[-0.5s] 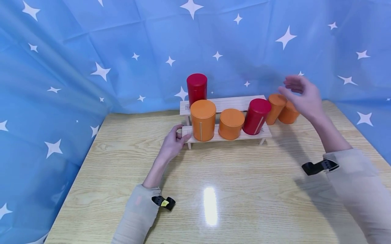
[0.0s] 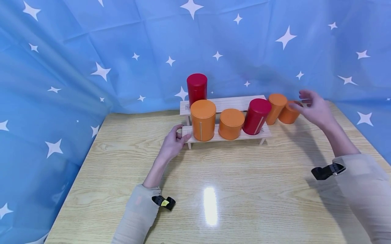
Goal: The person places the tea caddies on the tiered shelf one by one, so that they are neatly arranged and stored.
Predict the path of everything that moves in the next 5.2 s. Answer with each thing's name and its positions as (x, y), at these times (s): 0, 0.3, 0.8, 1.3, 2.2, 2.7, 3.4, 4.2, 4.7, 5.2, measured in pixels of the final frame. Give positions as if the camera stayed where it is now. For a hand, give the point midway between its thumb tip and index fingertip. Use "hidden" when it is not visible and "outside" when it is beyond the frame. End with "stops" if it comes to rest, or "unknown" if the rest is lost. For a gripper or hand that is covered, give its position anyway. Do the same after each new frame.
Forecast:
short orange tea caddy: (290, 113) (290, 113) (291, 112) (298, 108) (300, 76) (261, 73) (231, 89) (226, 96) stops
right hand: (299, 96) (299, 103) (298, 105) (308, 100) (311, 69) (270, 65) (236, 81) (230, 89) (235, 79) (260, 74)

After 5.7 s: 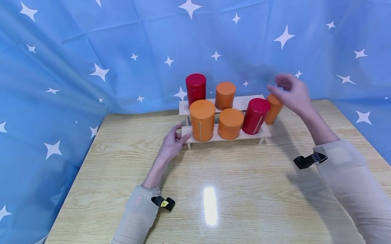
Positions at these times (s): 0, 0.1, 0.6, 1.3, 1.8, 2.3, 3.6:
tall slim orange tea caddy: (273, 109) (273, 109) (273, 108) (278, 101) (283, 86) (275, 80) (251, 88)
right hand: (277, 82) (279, 84) (279, 95) (284, 90) (290, 74) (282, 65) (256, 75)

